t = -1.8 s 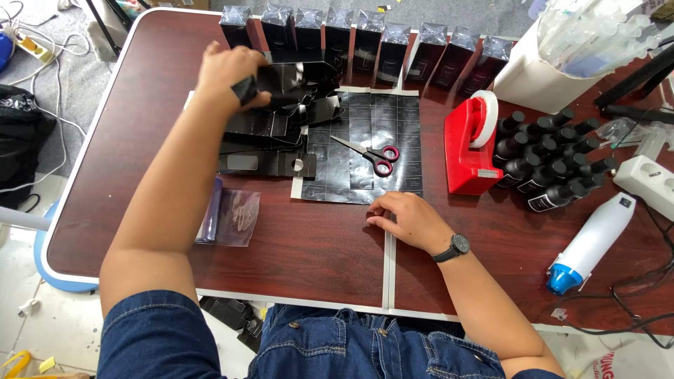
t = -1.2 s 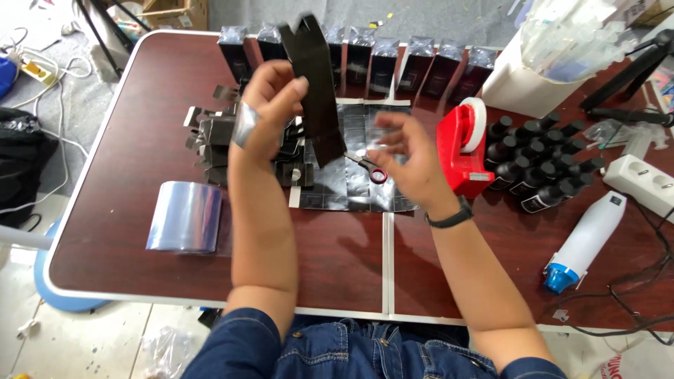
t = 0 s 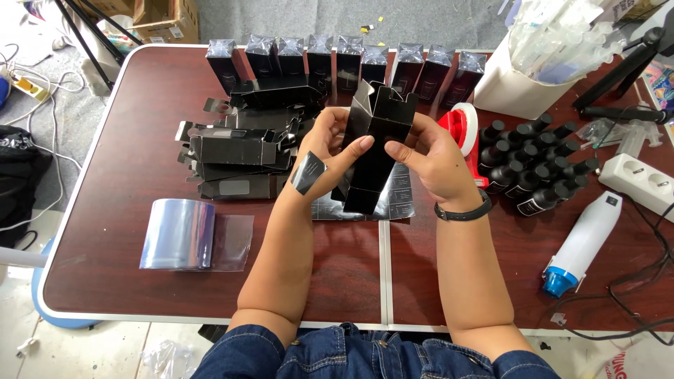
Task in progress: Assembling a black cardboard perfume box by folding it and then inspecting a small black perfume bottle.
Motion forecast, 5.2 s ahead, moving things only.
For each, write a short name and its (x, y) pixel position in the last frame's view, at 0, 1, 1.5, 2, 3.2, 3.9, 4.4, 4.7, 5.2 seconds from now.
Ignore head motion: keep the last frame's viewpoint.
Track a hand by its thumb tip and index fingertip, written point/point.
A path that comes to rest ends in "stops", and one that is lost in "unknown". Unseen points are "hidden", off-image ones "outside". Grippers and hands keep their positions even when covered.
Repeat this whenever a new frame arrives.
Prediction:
black cardboard perfume box: (374, 147) (369, 155) (394, 162) (379, 159) (369, 143) (373, 150) (347, 144) (355, 144) (393, 123)
left hand: (374, 139)/(358, 120) (391, 159)/(371, 118) (401, 180)/(380, 130) (389, 158)/(378, 127) (385, 150)/(356, 93) (379, 139)/(371, 119) (320, 104)/(335, 108) (329, 111)/(349, 119) (338, 117)/(287, 85)
right hand: (384, 142)/(389, 115) (398, 120)/(401, 105) (397, 125)/(415, 110) (399, 126)/(410, 106) (374, 153)/(391, 118) (372, 158)/(403, 111) (388, 156)/(387, 111) (363, 171)/(371, 118) (421, 125)/(421, 129)

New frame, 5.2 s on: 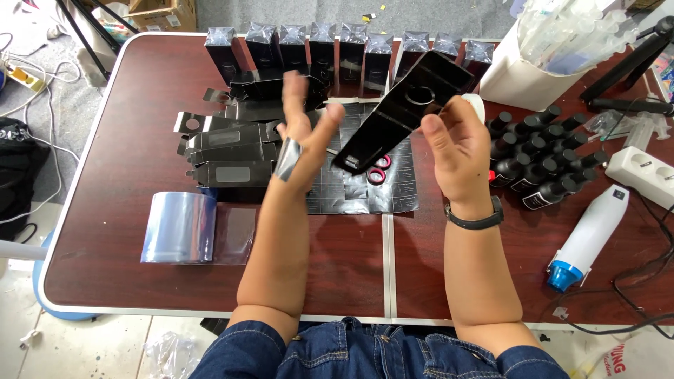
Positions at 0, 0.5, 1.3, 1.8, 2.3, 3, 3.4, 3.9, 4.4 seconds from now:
black cardboard perfume box: (398, 114) (379, 150) (375, 152) (373, 150) (370, 148) (363, 143) (365, 138) (367, 145) (375, 168)
left hand: (342, 108)/(288, 75) (375, 184)/(374, 124) (369, 191)/(366, 129) (371, 183)/(366, 127) (370, 177)/(364, 124) (372, 164)/(359, 115) (375, 160)/(359, 114) (377, 162)/(365, 96) (385, 187)/(397, 134)
right hand: (428, 116)/(427, 121) (448, 108)/(407, 128) (433, 119)/(428, 115) (429, 134)/(437, 122) (433, 135)/(425, 143) (405, 169)/(412, 141) (400, 142)/(411, 139) (416, 138)/(427, 122) (397, 148)/(409, 145)

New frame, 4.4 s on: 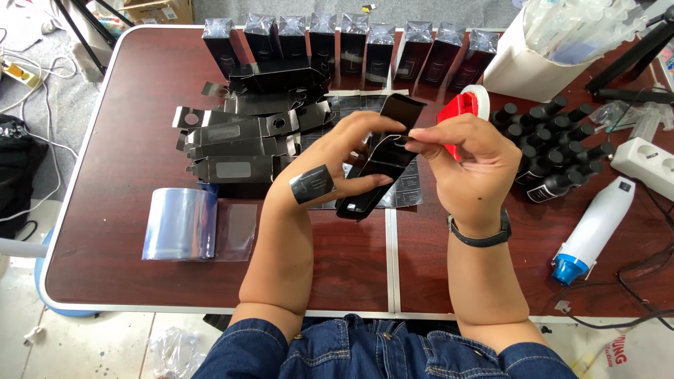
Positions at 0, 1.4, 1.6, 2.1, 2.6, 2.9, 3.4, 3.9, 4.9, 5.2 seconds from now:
black cardboard perfume box: (379, 160) (367, 133) (366, 135) (358, 138) (364, 139) (357, 151) (355, 152) (372, 116) (395, 131) (391, 140)
left hand: (389, 180)/(402, 125) (374, 158)/(354, 98) (369, 160)/(347, 99) (349, 151)/(337, 87) (345, 137)/(341, 77) (340, 117)/(363, 77) (343, 121)/(388, 130) (386, 148)/(354, 74) (356, 118)/(371, 78) (373, 148)/(388, 107)
right hand: (401, 139)/(415, 137) (416, 139)/(446, 107) (430, 124)/(451, 123) (447, 132)/(447, 120) (448, 133)/(449, 119) (439, 127)/(440, 134) (408, 145)/(417, 131) (390, 162)/(429, 95) (415, 137)/(423, 90) (418, 139)/(415, 103)

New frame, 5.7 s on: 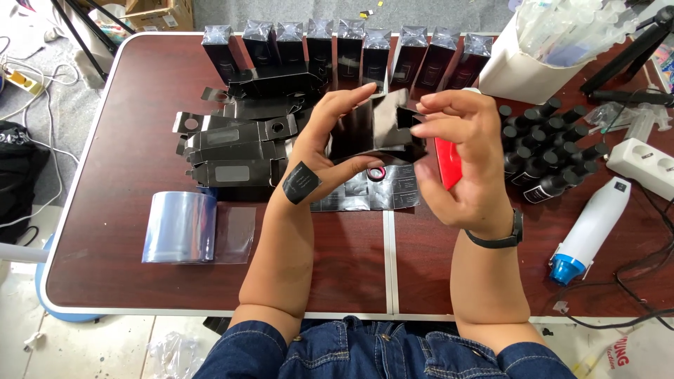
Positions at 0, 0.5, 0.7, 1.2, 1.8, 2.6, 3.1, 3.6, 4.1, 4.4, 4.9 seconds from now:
left hand: (384, 160)/(369, 88) (389, 167)/(398, 133) (387, 167)/(399, 134) (384, 162)/(390, 140) (382, 156)/(392, 143) (382, 157)/(393, 140) (375, 157)/(383, 123) (374, 158)/(382, 127) (371, 157)/(378, 122) (366, 153)/(372, 118) (371, 159)/(379, 123)
right hand: (424, 158)/(419, 133) (425, 135)/(421, 122) (430, 142)/(423, 129) (412, 171)/(413, 124) (415, 136)/(420, 142) (407, 134)/(412, 132) (406, 124)/(405, 122) (415, 130)/(402, 131) (412, 140)/(403, 130) (412, 141)/(429, 115) (400, 142)/(397, 128)

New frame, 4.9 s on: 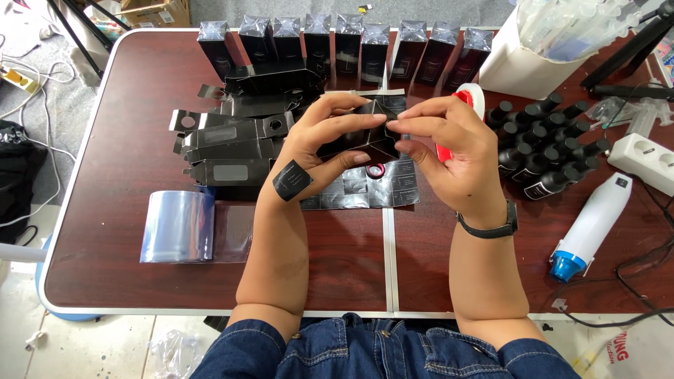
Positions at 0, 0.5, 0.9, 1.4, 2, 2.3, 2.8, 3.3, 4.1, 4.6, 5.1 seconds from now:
black cardboard perfume box: (366, 132) (368, 135) (370, 133) (368, 124) (356, 113) (356, 113) (356, 112) stops
left hand: (370, 156)/(377, 119) (368, 157)/(380, 121) (375, 155)/(384, 121) (376, 148)/(381, 114) (363, 135)/(362, 101) (362, 135)/(361, 98) (368, 134)/(349, 73) (362, 131)/(340, 79) (361, 133)/(339, 82) (366, 135)/(343, 84) (371, 134)/(349, 88)
right hand: (399, 139)/(395, 124) (404, 143)/(404, 130) (405, 142)/(401, 132) (401, 134)/(393, 121) (406, 180)/(382, 88) (405, 180)/(427, 69) (409, 182)/(453, 64) (404, 184)/(443, 69) (400, 185)/(451, 70) (382, 183)/(434, 78) (376, 179)/(393, 78)

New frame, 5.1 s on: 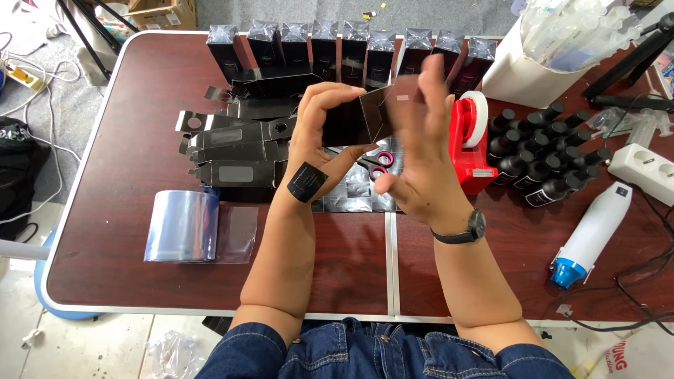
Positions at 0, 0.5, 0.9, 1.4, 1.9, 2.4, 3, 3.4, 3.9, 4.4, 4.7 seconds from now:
black cardboard perfume box: (358, 119) (359, 119) (367, 123) (401, 119) (405, 96) (381, 122) (367, 164) (352, 171) stops
small black perfume bottle: (550, 192) (550, 192) (550, 192) (550, 192) (550, 192) (550, 192) (550, 192) (548, 196) (510, 209) (372, 169) (371, 167)
left hand: (378, 140)/(358, 95) (376, 141)/(355, 96) (370, 149)/(356, 97) (362, 136)/(366, 96) (371, 168)/(371, 93) (360, 157)/(350, 116) (392, 188)/(385, 169) (394, 192)/(395, 179) (388, 189)/(393, 177) (360, 164)/(374, 159) (357, 158)/(375, 155)
right hand: (384, 184)/(402, 87) (378, 195)/(369, 101) (370, 177)/(432, 72) (425, 137)/(390, 113) (429, 117)/(434, 70) (403, 136)/(456, 75) (583, 128)/(586, 118) (560, 189)/(567, 176) (528, 196)/(530, 182) (383, 142)/(378, 125) (353, 197)/(387, 145)

